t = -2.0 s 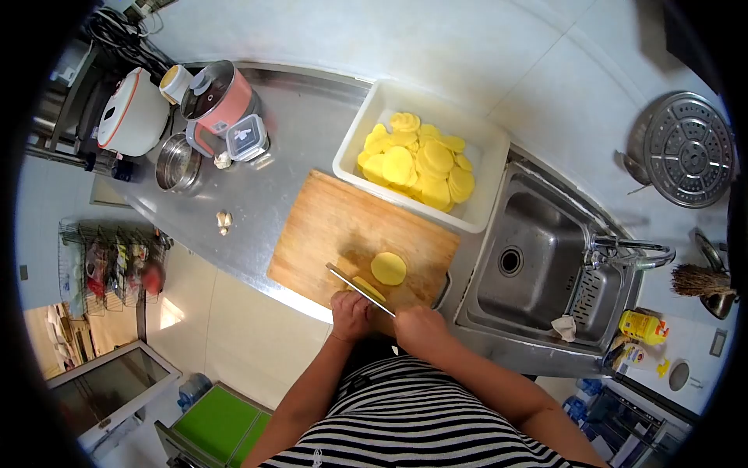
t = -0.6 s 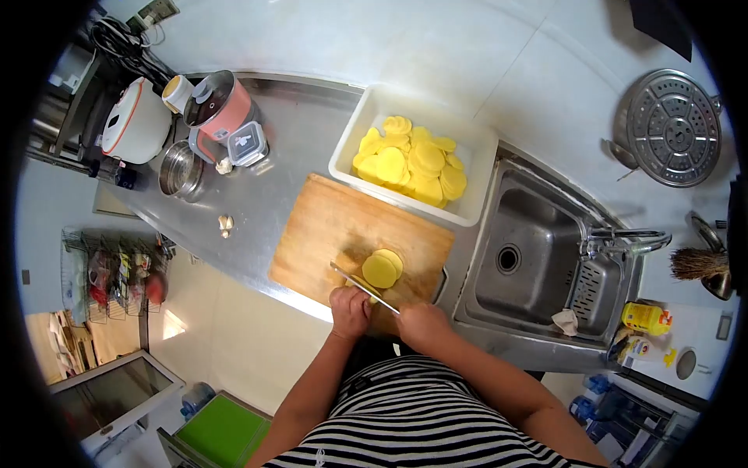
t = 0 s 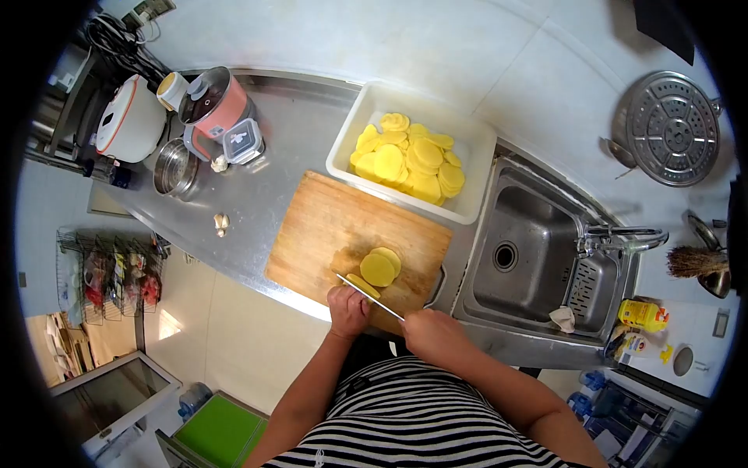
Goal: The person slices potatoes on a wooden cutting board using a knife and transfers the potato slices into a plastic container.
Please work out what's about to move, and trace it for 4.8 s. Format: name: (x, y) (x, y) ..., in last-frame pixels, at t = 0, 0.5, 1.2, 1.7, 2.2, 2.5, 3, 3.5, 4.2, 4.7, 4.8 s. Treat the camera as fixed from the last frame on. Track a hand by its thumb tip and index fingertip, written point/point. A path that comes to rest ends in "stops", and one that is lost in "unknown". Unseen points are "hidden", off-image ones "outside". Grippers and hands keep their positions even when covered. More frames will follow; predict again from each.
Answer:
steel cleaver: (370, 297) (363, 288) (354, 277) (373, 300) (361, 288) (369, 288) (376, 305) (361, 293) (354, 278) (381, 286) (392, 278)
right hand: (409, 331)/(413, 333) (395, 318)/(405, 325) (383, 304)/(390, 307) (405, 328)/(414, 333) (398, 324)/(402, 325) (397, 316)/(407, 322) (405, 332)/(417, 337) (398, 324)/(401, 327) (384, 310)/(389, 312) (401, 306)/(412, 311) (416, 305)/(425, 312)

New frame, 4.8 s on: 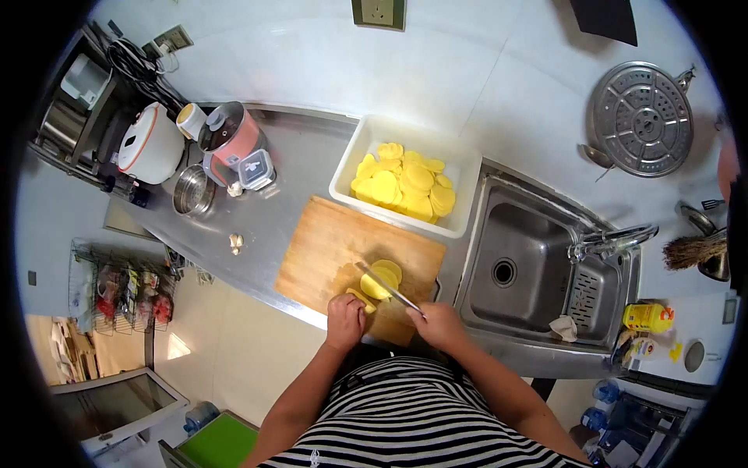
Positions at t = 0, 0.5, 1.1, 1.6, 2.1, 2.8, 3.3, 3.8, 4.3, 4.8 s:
steel cleaver: (388, 288) (430, 290) (411, 279) (445, 195) (416, 237) (366, 312) (360, 307) (355, 302) (352, 295) (349, 290)
stack of potato slices: (381, 278) (381, 280) (388, 256) (389, 184) stops
left hand: (360, 308)/(360, 303) (376, 300)/(365, 269) (391, 283)/(373, 243) (389, 210)/(379, 190) (341, 276)/(339, 271) (364, 312)/(361, 305) stops
right hand: (410, 312)/(420, 319) (446, 312)/(447, 323) (423, 298)/(426, 310) (453, 225)/(454, 227) (446, 282)/(442, 261) (397, 341)/(399, 330) (392, 337)/(398, 333) (386, 332)/(392, 329) (380, 324)/(387, 322) (376, 317)/(383, 316)

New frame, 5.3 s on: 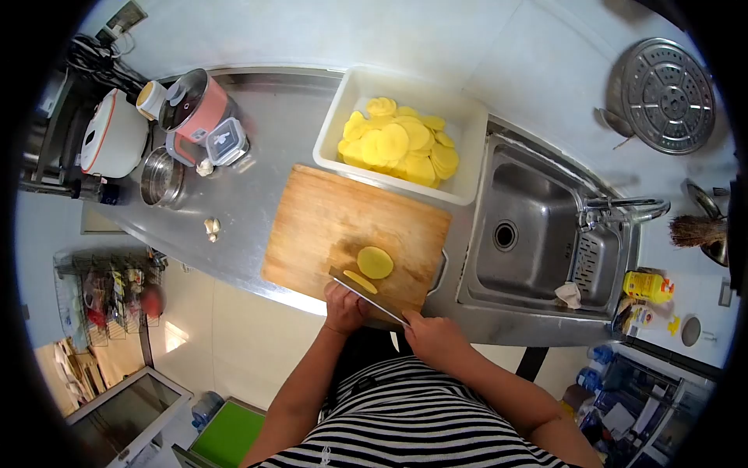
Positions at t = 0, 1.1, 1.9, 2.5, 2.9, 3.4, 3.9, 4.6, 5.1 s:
steel cleaver: (369, 297) (349, 283) (354, 274) (363, 297) (350, 285) (343, 274) (353, 282) (348, 286) (355, 288)
right hand: (407, 330)/(412, 324) (390, 314)/(397, 315) (387, 302)/(393, 302) (403, 328)/(409, 326) (390, 318)/(398, 318) (379, 308)/(386, 310) (390, 308)/(393, 307) (390, 319)/(395, 319) (394, 319)/(401, 322)

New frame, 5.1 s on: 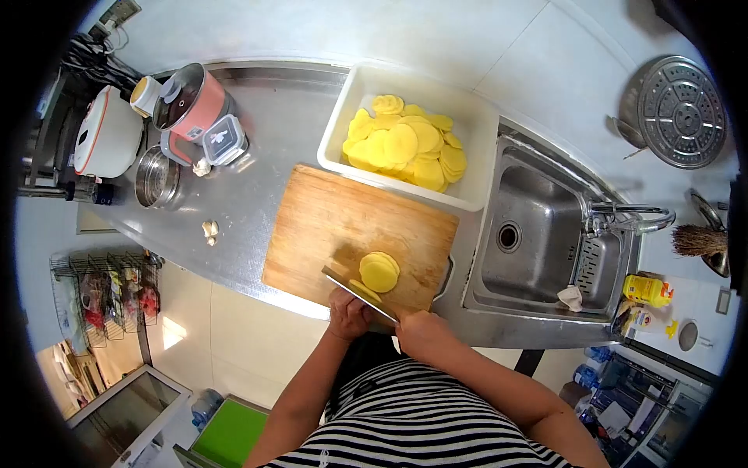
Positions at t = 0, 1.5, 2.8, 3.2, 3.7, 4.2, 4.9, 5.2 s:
steel cleaver: (361, 295) (432, 277) (472, 185) (418, 250) (371, 292) (376, 306) (365, 297) (363, 296)
stack of potato slices: (379, 271) (379, 271) (374, 153) stops
left hand: (369, 302)/(366, 299) (391, 296)/(367, 258) (369, 178)/(352, 146) (349, 287)/(333, 275) (377, 308)/(366, 300) (372, 298)/(365, 290) stops
right hand: (401, 327)/(408, 329) (454, 304)/(467, 317) (477, 231)/(474, 242) (448, 289)/(454, 292) (412, 317)/(415, 312) (422, 334)/(420, 318) (417, 321)/(421, 318) (414, 321)/(417, 316)

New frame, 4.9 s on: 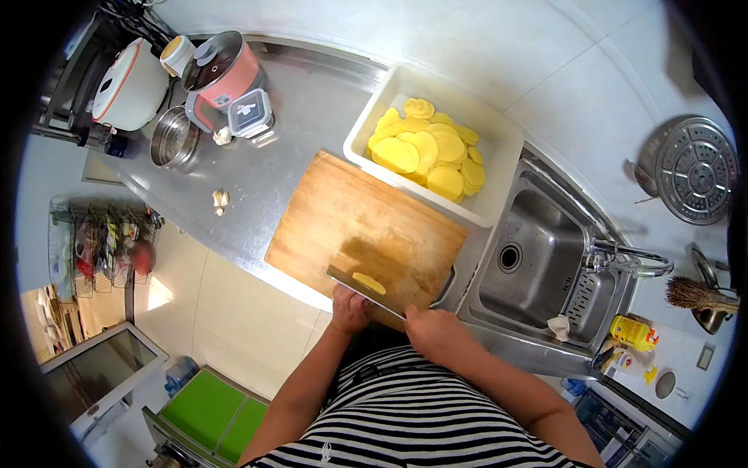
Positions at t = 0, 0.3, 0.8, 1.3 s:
steel cleaver: (367, 292) (365, 291) (360, 282) (359, 275)
right hand: (413, 324)/(417, 322) (410, 323)/(414, 319) (404, 312)/(406, 309) (393, 302)/(401, 300)

